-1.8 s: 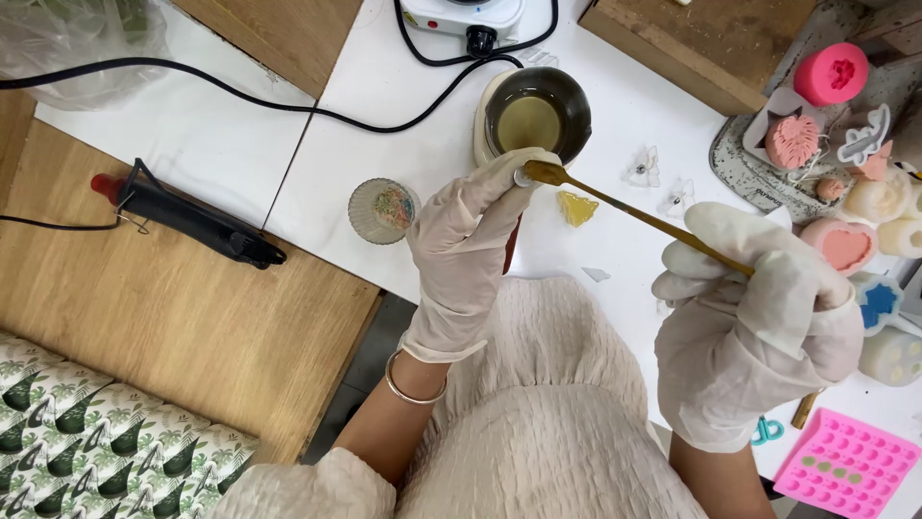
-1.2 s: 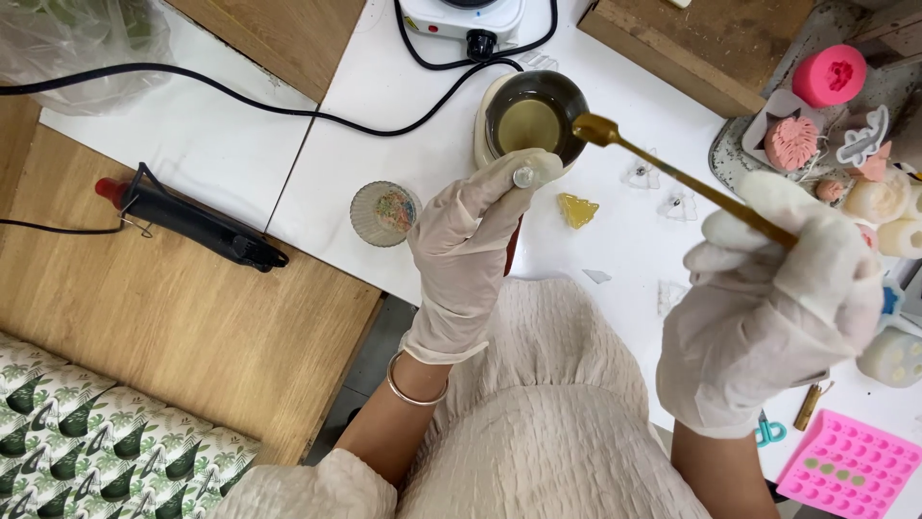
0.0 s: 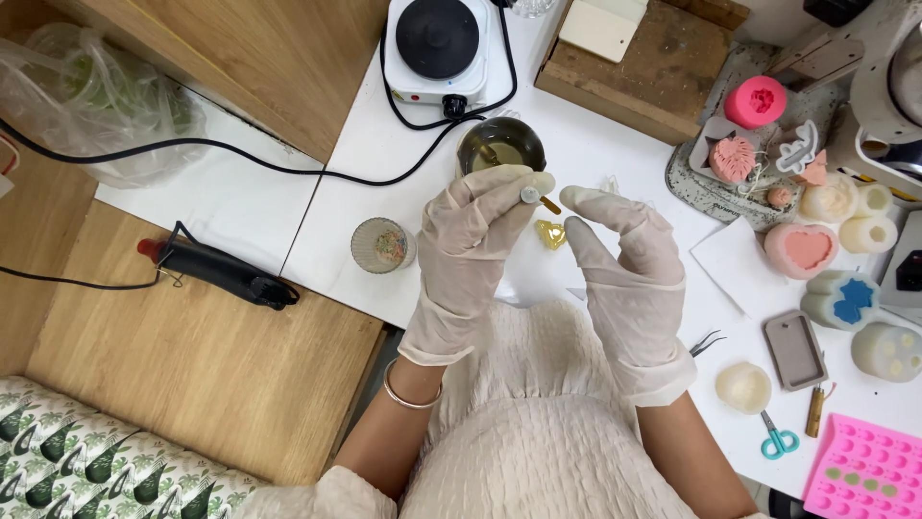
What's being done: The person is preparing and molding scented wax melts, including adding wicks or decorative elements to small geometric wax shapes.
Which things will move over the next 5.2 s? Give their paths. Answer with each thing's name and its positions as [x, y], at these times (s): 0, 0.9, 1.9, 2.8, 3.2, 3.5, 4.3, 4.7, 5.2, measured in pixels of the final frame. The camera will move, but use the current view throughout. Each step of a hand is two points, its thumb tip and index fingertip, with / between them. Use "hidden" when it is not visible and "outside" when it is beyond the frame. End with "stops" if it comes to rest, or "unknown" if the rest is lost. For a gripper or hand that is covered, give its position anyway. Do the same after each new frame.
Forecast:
small wick with metal tab: [529, 195] [574, 222] [661, 258] [637, 275] [640, 277] [656, 242] [549, 224] [550, 224] [553, 232]
left hand: [536, 204]/[542, 178] [600, 248]/[562, 177] [661, 280]/[720, 177] [618, 278]/[636, 257] [625, 302]/[650, 270] [610, 321]/[629, 225] [393, 335]/[376, 298] [396, 357]/[380, 322] [400, 349]/[384, 319]
right hand: [568, 230]/[577, 204] [599, 228]/[593, 214] [672, 243]/[659, 244] [642, 296]/[672, 284] [650, 284]/[663, 278] [697, 255]/[705, 259] [561, 224]/[565, 215] [551, 222]/[575, 208] [560, 238]/[566, 228]

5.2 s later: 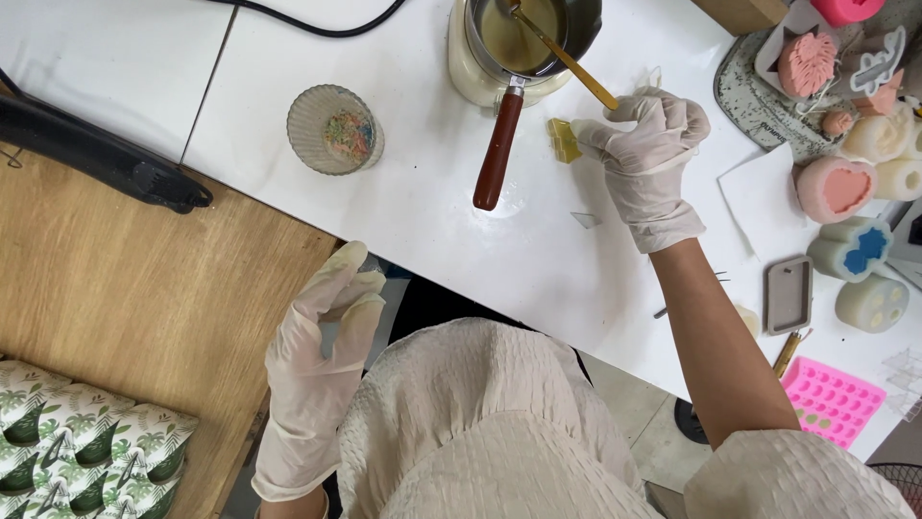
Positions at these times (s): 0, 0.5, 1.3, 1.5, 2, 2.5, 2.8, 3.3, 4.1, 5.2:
left hand: [372, 305]/[351, 269] [379, 308]/[360, 272] [383, 312]/[364, 277] [384, 312]/[366, 276] [384, 312]/[366, 277] [385, 312]/[367, 277] [383, 311]/[366, 272] [382, 312]/[365, 273] [383, 311]/[368, 271] [419, 312]/[408, 284]
right hand: [580, 149]/[593, 136] [576, 151]/[603, 129] [582, 150]/[609, 125] [582, 154]/[606, 130] [590, 156]/[592, 146] [589, 157]/[591, 151] [590, 156]/[593, 149] [595, 156]/[591, 151] [588, 156]/[583, 141] [629, 136]/[612, 144]

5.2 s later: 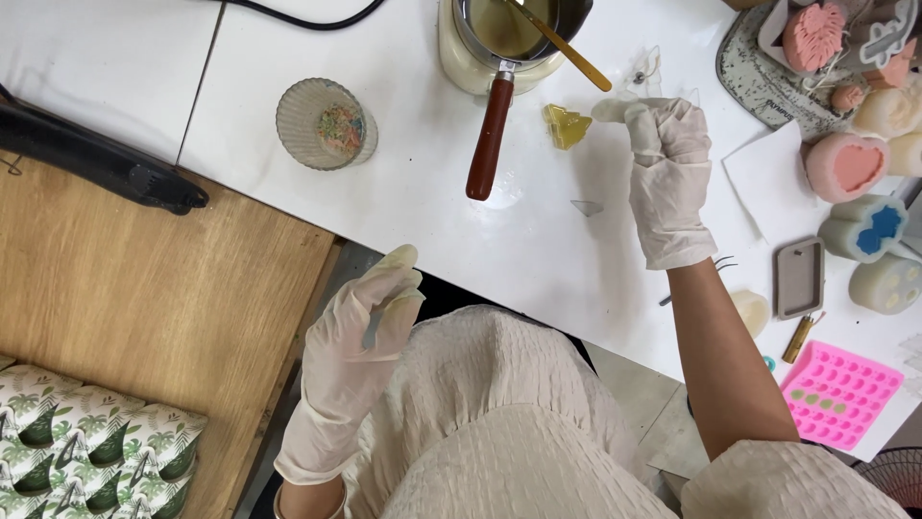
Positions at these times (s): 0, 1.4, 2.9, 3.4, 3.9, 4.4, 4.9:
clear tree-shaped mold: [643, 72] [643, 72] [643, 72] [643, 72] [598, 134] [553, 197] [513, 149]
left hand: [415, 301]/[401, 273] [448, 303]/[444, 276] [733, 346]/[689, 332] [632, 119]/[674, 21] [577, 32]/[590, 2] [515, 197]/[519, 165] [483, 157]/[491, 109]
right hand: [629, 109]/[612, 118] [636, 156]/[603, 136] [796, 224]/[753, 179] [809, 250]/[782, 220] [792, 309]/[776, 281] [767, 273]/[750, 247] [641, 241]/[627, 218]

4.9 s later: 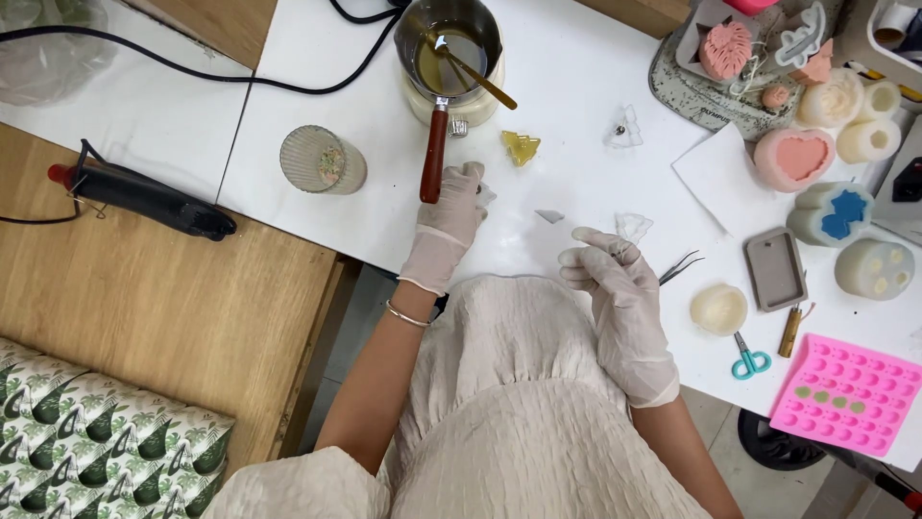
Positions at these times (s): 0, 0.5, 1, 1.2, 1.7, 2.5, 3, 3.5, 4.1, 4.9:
gold long-handled spoon: [474, 75] [474, 75] [478, 54] [471, 60] [537, 151] [527, 216] [509, 228] [542, 216] [547, 215] [553, 212]
steel wax pot with wooden handle: [448, 48] [448, 48] [457, 51] [457, 54] [465, 96] [431, 190] [431, 197] [430, 193] [429, 189] [428, 184]
left hand: [479, 211]/[479, 174] [423, 207]/[429, 190] [484, 123]/[503, 159] [477, 124]/[489, 171] [480, 176]/[482, 213] [453, 255]/[456, 282] [453, 260]/[456, 281] [452, 256]/[452, 270] [449, 255]/[446, 270] [445, 255]/[432, 269]
right hand: [595, 251]/[585, 235] [545, 163]/[574, 129] [495, 52]/[497, 46] [481, 62]/[479, 61] [562, 195]/[554, 166] [557, 253]/[547, 225] [535, 257]/[527, 242] [595, 248]/[571, 233] [600, 244]/[575, 231] [606, 243]/[582, 232]

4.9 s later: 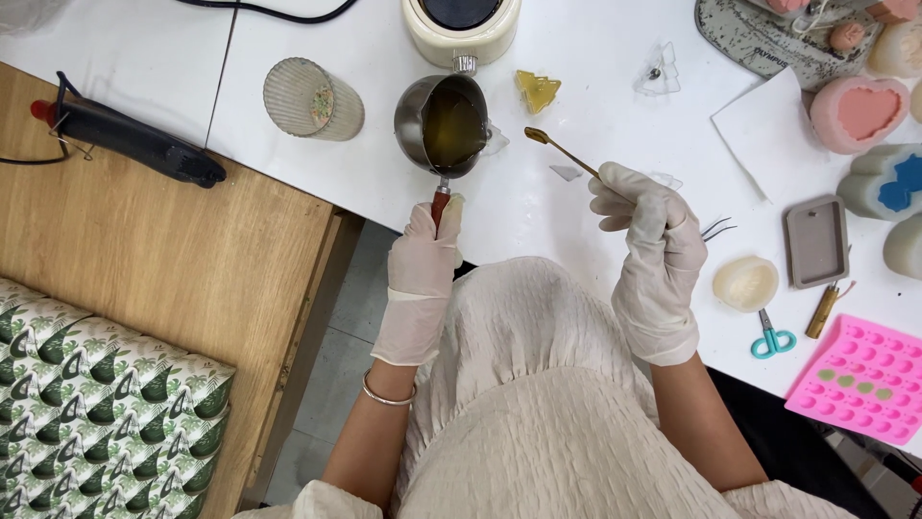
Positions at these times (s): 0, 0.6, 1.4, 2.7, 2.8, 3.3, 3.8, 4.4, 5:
gold long-handled spoon: [585, 166] [587, 166] [593, 164] [598, 165] [597, 166] [594, 164] [596, 163] [601, 161] [558, 113]
steel wax pot with wooden handle: [441, 125] [439, 124] [440, 118] [441, 112] [440, 111] [439, 111] [444, 107] [443, 102] [457, 81]
left hand: [457, 209]/[442, 223] [457, 208]/[438, 219] [458, 205]/[438, 215] [455, 206]/[434, 215] [452, 217]/[442, 201] [446, 212]/[434, 201] [458, 200]/[436, 212] [456, 195]/[449, 205] [465, 173]/[469, 207]
right hand: [646, 206]/[618, 191] [646, 207]/[619, 189] [651, 206]/[621, 191] [656, 206]/[622, 188] [655, 205]/[619, 188] [648, 203]/[615, 188] [651, 202]/[616, 184] [656, 198]/[620, 181] [600, 127]/[562, 105]

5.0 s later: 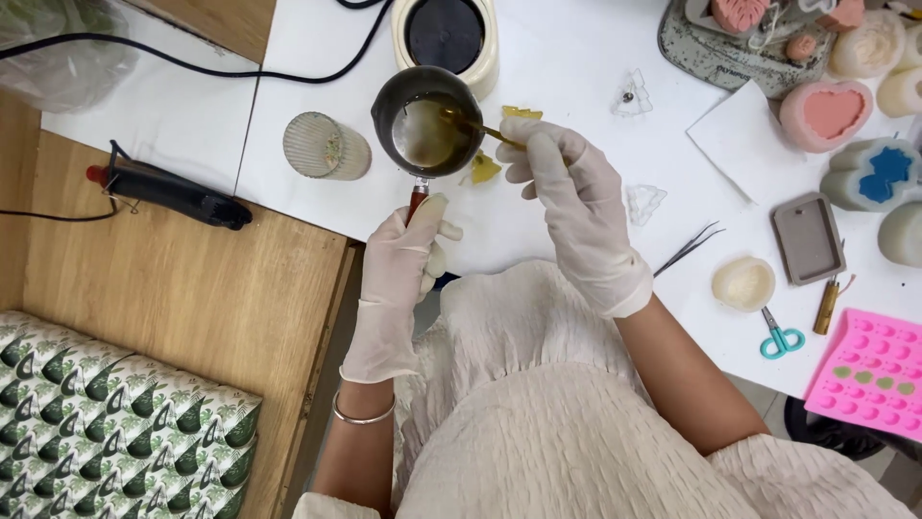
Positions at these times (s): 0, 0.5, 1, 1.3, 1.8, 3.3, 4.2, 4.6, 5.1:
gold long-handled spoon: [507, 140] [502, 138] [494, 149] [520, 147] [513, 162] [501, 155] [537, 26] [556, 55] [522, 159]
steel wax pot with wooden handle: [426, 123] [410, 126] [418, 138] [400, 142] [398, 149] [407, 149] [493, 16] [506, 33] [469, 146]
left hand: [440, 200]/[447, 231] [422, 221]/[418, 221] [427, 222]/[413, 235] [416, 214]/[418, 232] [413, 217]/[414, 229] [418, 212]/[427, 232] [457, 75]/[475, 119] [460, 105]/[469, 158] [444, 222]/[452, 267]
right hand: [542, 147]/[512, 134] [571, 126]/[533, 130] [560, 120]/[521, 135] [595, 121]/[548, 137] [541, 179]/[530, 178] [556, 159]/[524, 148] [654, 240]/[635, 231] [687, 233]/[685, 219] [763, 224]/[777, 216]

